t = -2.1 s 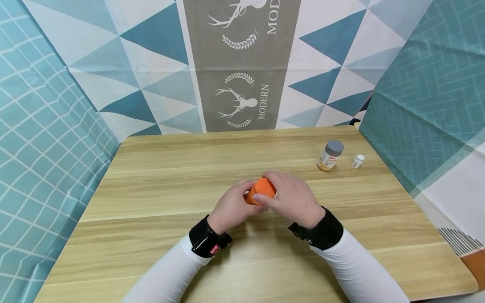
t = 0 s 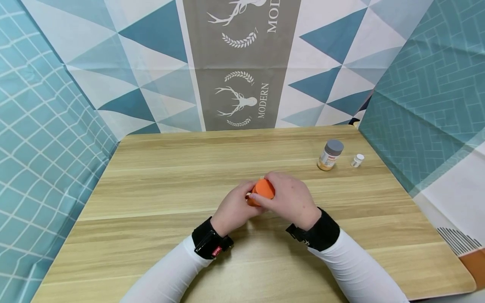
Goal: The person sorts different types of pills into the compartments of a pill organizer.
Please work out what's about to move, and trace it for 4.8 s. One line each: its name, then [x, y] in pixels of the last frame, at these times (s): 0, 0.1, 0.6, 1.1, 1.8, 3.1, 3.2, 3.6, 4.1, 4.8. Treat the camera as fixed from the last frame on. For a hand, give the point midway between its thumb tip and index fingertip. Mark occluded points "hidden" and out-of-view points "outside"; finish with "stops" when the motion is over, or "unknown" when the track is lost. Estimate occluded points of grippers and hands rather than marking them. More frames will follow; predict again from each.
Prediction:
orange pill bottle: [253, 201] [253, 201] [256, 204] [255, 204] [259, 197] [253, 185] [254, 185] [257, 185] [261, 186] [264, 186]
orange bottle cap: [264, 189] [265, 189] [267, 196] [265, 192] [294, 170] [297, 178] stops
left hand: [263, 198] [263, 199] [264, 203] [264, 205] [263, 199] [251, 187] [252, 186] [253, 187] [256, 187] [258, 187]
right hand: [254, 193] [255, 194] [258, 200] [254, 196] [288, 173] [266, 190] stops

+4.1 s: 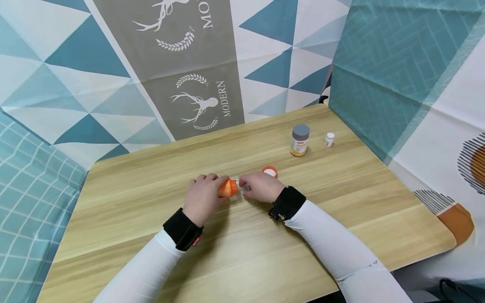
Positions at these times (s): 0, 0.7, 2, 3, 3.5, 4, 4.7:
orange pill bottle: [227, 189] [230, 188] [233, 187] [225, 192] [231, 207] stops
orange bottle cap: [270, 173] [270, 173] [270, 173] [270, 173] [267, 173] [265, 175] [233, 188]
clear plastic pill organizer: [241, 192] [241, 194] [241, 193] [241, 193] [231, 189] stops
left hand: [222, 191] [223, 190] [224, 186] [221, 193] [229, 207] stops
right hand: [237, 191] [238, 192] [237, 193] [237, 186] [257, 175] [256, 176] [226, 195]

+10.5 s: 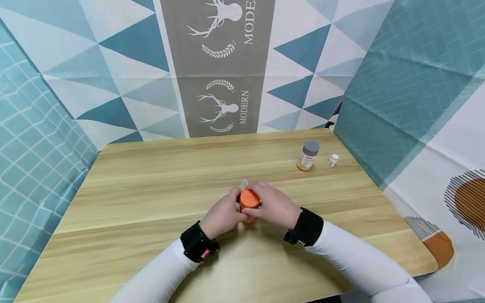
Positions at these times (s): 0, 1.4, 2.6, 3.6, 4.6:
orange pill bottle: [249, 211] [321, 163] stops
orange bottle cap: [250, 199] [328, 151] stops
clear plastic pill organizer: [245, 185] [245, 185] [239, 196] [241, 195] [242, 194]
left hand: [245, 210] [222, 191] [232, 199] stops
right hand: [241, 203] [329, 148] [237, 195] [243, 198] [243, 187]

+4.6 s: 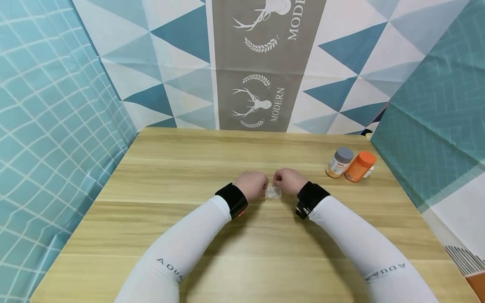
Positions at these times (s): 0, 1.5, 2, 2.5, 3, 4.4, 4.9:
small white pill bottle: [368, 173] [368, 173] [368, 172] [375, 183] [296, 180] [271, 177] [269, 177]
small white bottle cap: hidden hidden hidden [382, 178] [303, 176] [276, 172] [273, 173]
left hand: [259, 195] [255, 187] [250, 189] [254, 184] [277, 179] [270, 178] [267, 178]
right hand: [272, 185] [386, 155] [367, 168] [377, 180] [296, 178] [265, 171] [263, 170]

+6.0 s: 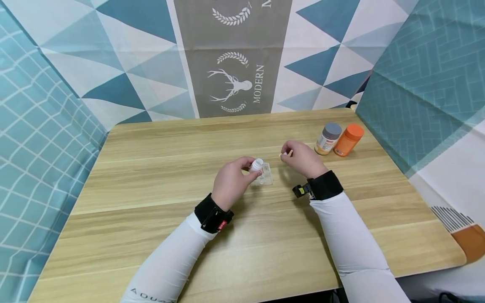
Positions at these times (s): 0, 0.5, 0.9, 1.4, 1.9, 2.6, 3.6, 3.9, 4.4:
small white pill bottle: [255, 167] [256, 169] [254, 166] [251, 163] [267, 162] [274, 175] [271, 177] stops
small white bottle cap: [283, 156] [281, 165] [279, 166] hidden hidden hidden hidden hidden hidden
left hand: [255, 168] [255, 169] [253, 167] [249, 164] [253, 172] [252, 186] stops
right hand: [278, 155] [278, 168] [270, 156] [246, 161] [261, 160] [268, 178] [264, 178] stops

